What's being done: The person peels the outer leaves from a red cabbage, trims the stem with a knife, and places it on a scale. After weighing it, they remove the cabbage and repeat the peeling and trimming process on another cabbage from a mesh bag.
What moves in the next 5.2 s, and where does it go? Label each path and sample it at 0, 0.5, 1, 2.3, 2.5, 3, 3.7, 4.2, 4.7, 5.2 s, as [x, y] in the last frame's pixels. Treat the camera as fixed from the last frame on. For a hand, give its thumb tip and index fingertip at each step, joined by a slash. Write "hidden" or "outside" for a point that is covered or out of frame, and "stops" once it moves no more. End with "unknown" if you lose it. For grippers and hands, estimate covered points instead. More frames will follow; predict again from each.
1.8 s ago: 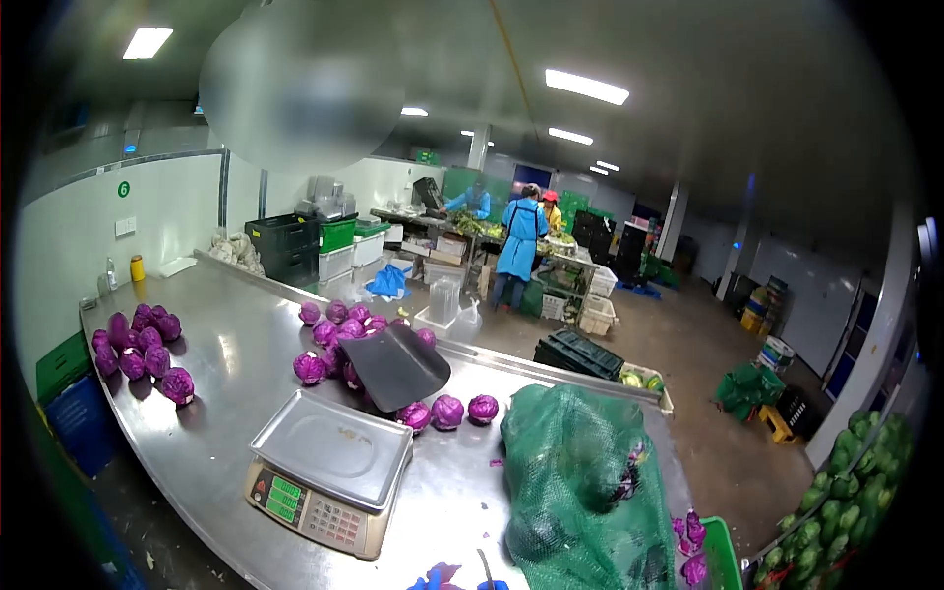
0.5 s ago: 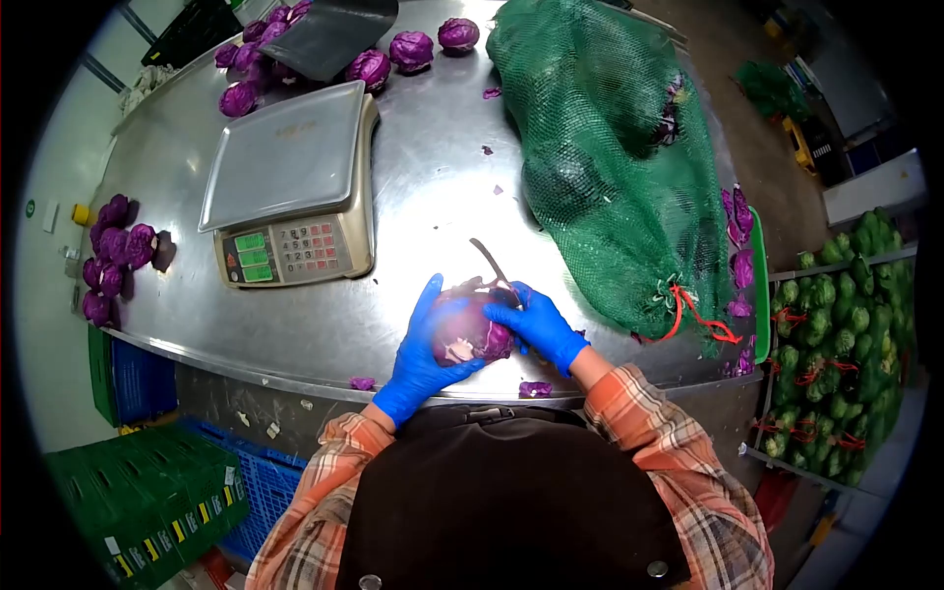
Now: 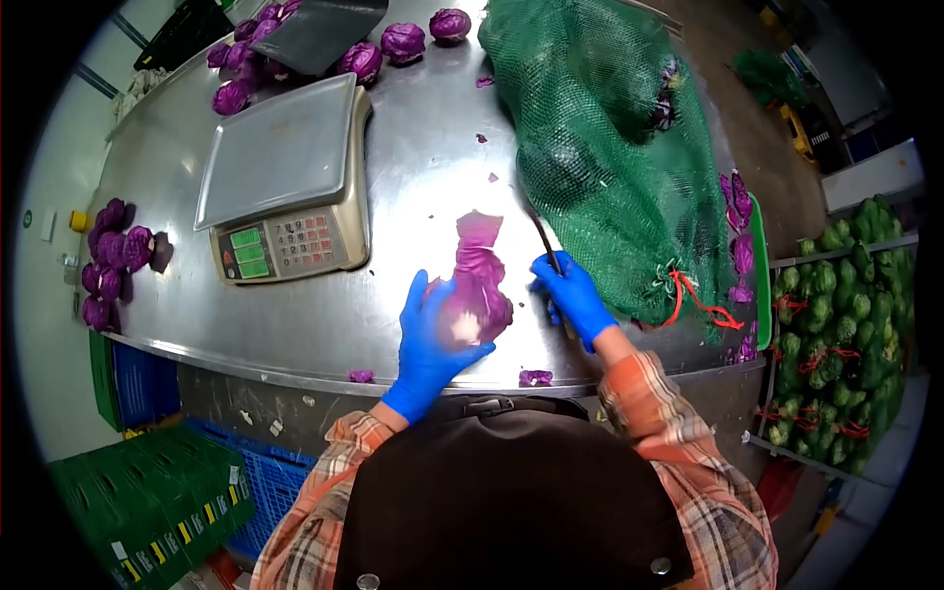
bright purple cabbage: [472, 313] [481, 320] [457, 331] [418, 351] [431, 322] [461, 318] [475, 331] [448, 315] [412, 287] [275, 150]
curved knife with wooden handle: [550, 254] [528, 306] [521, 283] [459, 299] [500, 287] [512, 288] [530, 291] [582, 271] [574, 260] [545, 308]
left hand: [485, 343]/[449, 285] [507, 354]/[480, 291] [456, 366]/[431, 309] [415, 367]/[390, 311] [437, 338]/[396, 285] [479, 354]/[430, 283] [487, 371]/[458, 289] [462, 348]/[412, 285] [421, 309]/[372, 256] [287, 152]/[236, 146]
right hand: [536, 266]/[538, 272] [515, 318]/[517, 290] [506, 309]/[519, 260] [452, 342]/[453, 321] [482, 323]/[479, 314] [467, 334]/[490, 254] [525, 326]/[522, 323] [557, 293]/[564, 267] [553, 273]/[549, 269] [533, 319]/[520, 323]

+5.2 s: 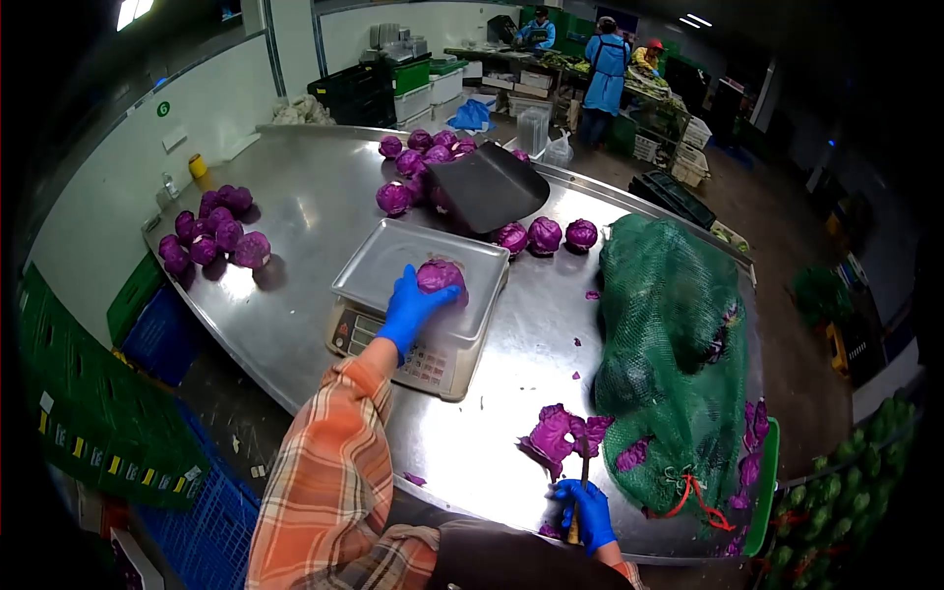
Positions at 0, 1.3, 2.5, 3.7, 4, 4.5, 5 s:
bright purple cabbage: [441, 283] [371, 326] hidden hidden hidden hidden hidden
curved knife with wooden handle: [583, 479] hidden [676, 515] [739, 491] [752, 485] [735, 505] [761, 477]
dark red cabbage with grayish leaves: hidden hidden hidden hidden [730, 511] [722, 521] [724, 489]
left hand: [453, 292]/[410, 258] [323, 331]/[345, 319] [674, 437]/[653, 434] [725, 477]/[732, 453] [728, 514]/[722, 490] [736, 521]/[716, 495] [733, 486]/[718, 450]
right hand: [572, 485]/[560, 485] [548, 484]/[541, 489] [676, 519]/[666, 531] [763, 450]/[759, 453] [769, 458]/[767, 453] [735, 503]/[721, 504] [750, 485]/[750, 481]

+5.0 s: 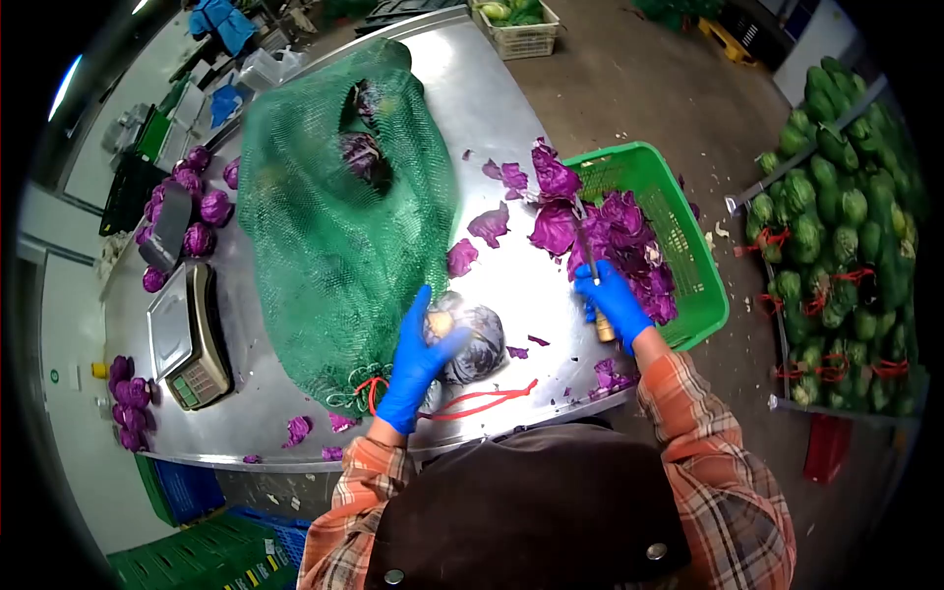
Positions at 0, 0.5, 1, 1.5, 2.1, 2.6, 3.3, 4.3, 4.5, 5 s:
curved knife with wooden handle: [592, 265] [574, 338] [585, 320] [551, 328] [536, 329] [520, 333] [497, 338] [508, 331] [535, 303] [566, 253]
dark red cabbage with grayish leaves: [468, 342] [530, 320] [560, 292] [508, 313] [500, 315] [505, 296] [449, 345] [487, 327] [496, 333] [496, 337]
left hand: [468, 338]/[428, 291] [542, 361]/[491, 283] [575, 324]/[530, 252] [521, 323]/[472, 271] [515, 324]/[480, 274] [513, 307]/[477, 257] [434, 355]/[409, 333] [491, 355]/[454, 296] [498, 361]/[456, 295] [492, 373]/[460, 299]
right hand: [575, 288]/[574, 279] [569, 353]/[572, 331] [590, 352]/[589, 322] [546, 356]/[554, 312] [542, 347]/[546, 337] [539, 323]/[542, 314] [496, 362]/[497, 323] [516, 341]/[523, 301] [528, 310]/[537, 289] [560, 281]/[565, 276]

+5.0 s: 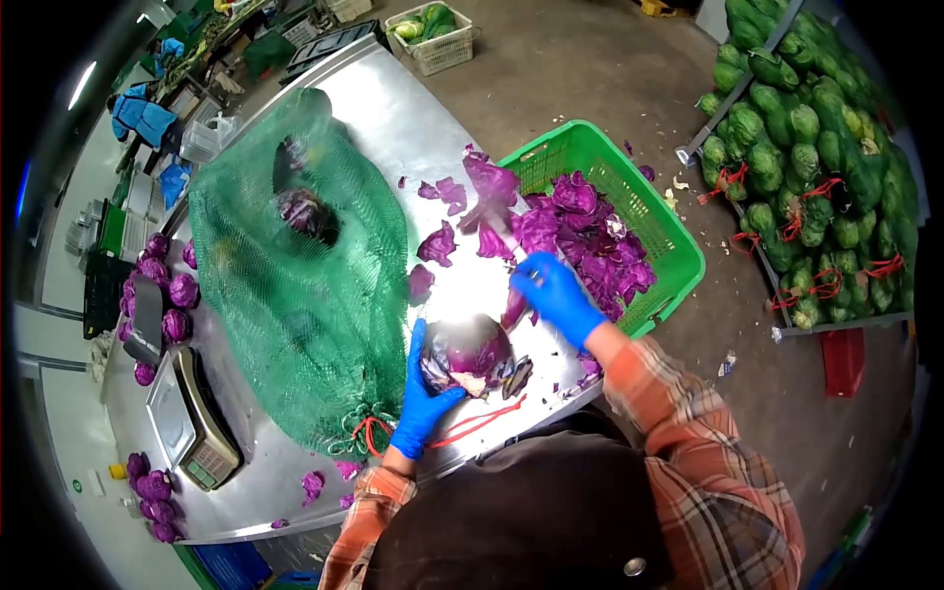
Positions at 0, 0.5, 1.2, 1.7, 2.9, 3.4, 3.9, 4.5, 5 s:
curved knife with wooden handle: [516, 254] [512, 320] hidden hidden [459, 299] [499, 308] [500, 353] [654, 357] [456, 299]
dark red cabbage with grayish leaves: [466, 354] [461, 326] [448, 340] [440, 333] [442, 344] [483, 369] [445, 362] [633, 251] [625, 263]
left hand: [470, 390]/[423, 326] [467, 343]/[420, 326] [449, 367]/[409, 350] [441, 371]/[411, 350] [441, 380]/[384, 337] [474, 425]/[450, 395] [453, 401]/[431, 358] [579, 323]/[583, 258] [262, 243]/[254, 242]
right hand: [516, 283]/[521, 277] [503, 334]/[508, 304] [473, 348]/[481, 303] [479, 310]/[483, 294] [464, 312]/[461, 313] [489, 334]/[492, 327] [486, 346]/[484, 352] [667, 315]/[647, 297] [439, 317]/[434, 305]

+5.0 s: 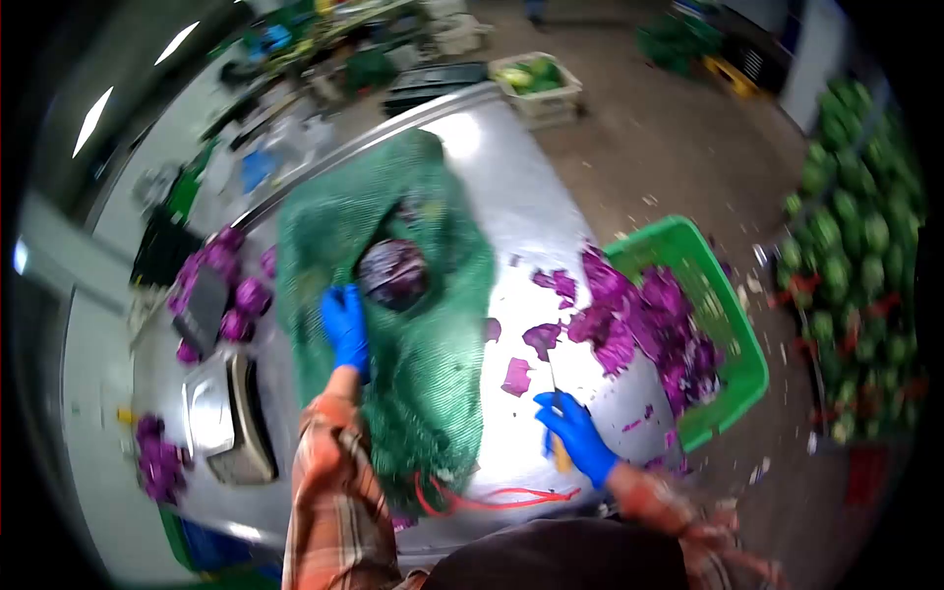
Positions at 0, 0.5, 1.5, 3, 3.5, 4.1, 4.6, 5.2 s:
curved knife with wooden handle: [556, 401] [619, 352] [571, 485] hidden [590, 426] [583, 404] [615, 392] hidden
green mesh bag with red drawstring: [391, 310] [410, 312] [403, 327] stops
dark red cabbage with pale veins: [394, 274] [399, 290] [542, 506] [531, 468] [552, 475] [557, 457] [577, 447] [555, 463]
large dark cabbage leaf: hidden hidden hidden hidden [585, 441] [630, 453] [633, 447] [637, 439]
left hand: [359, 288]/[349, 283] [389, 242]/[380, 248] [551, 523]/[508, 474] [533, 516]/[482, 463] [545, 480]/[514, 438] [555, 468]/[516, 416] [580, 454]/[534, 406] [552, 472]/[500, 420]
right hand: [537, 417]/[532, 401] [620, 349]/[620, 339] [571, 500]/[572, 482] [564, 494]/[562, 485] [597, 452]/[592, 423] [592, 437]/[581, 415] [611, 413]/[609, 387] [599, 433]/[599, 399]

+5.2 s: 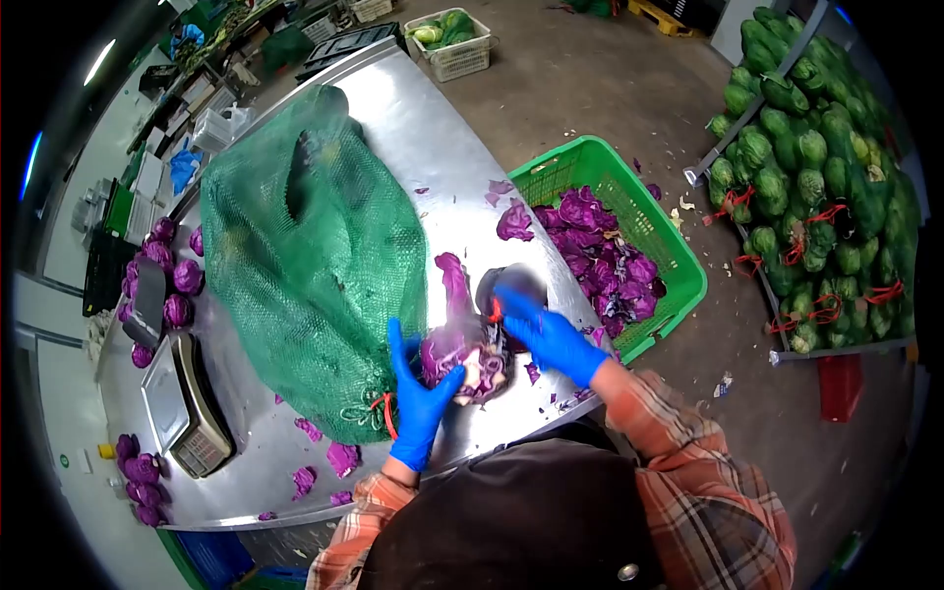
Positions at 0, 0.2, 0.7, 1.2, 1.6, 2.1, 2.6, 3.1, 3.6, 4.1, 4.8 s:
curved knife with wooden handle: hidden hidden hidden hidden hidden hidden hidden [458, 284] [505, 291] [488, 332] [507, 337]
dark red cabbage with pale veins: [465, 361] [475, 355] [474, 359] [476, 354] [465, 356] [476, 346] [475, 356] [468, 375] [449, 370] [470, 346] [474, 345]
large dark cabbage leaf: [510, 294] [507, 267] stops
left hand: [465, 374]/[406, 329] [477, 366]/[429, 317] [478, 375]/[425, 331] [490, 371]/[432, 330] [464, 374]/[425, 337] [477, 346]/[439, 315] [480, 375]/[445, 317] [477, 377]/[433, 335] [432, 365]/[412, 347] [487, 357]/[427, 311] [498, 351]/[435, 312]
right hand: [502, 323]/[501, 293] [498, 345]/[495, 305] [514, 316]/[521, 290] [511, 306]/[508, 308] [512, 315]/[511, 271] [484, 320]/[479, 295] [493, 310]/[491, 301] [469, 327]/[475, 315] [490, 322]/[489, 300] [492, 353]/[495, 310] [505, 351]/[512, 324]

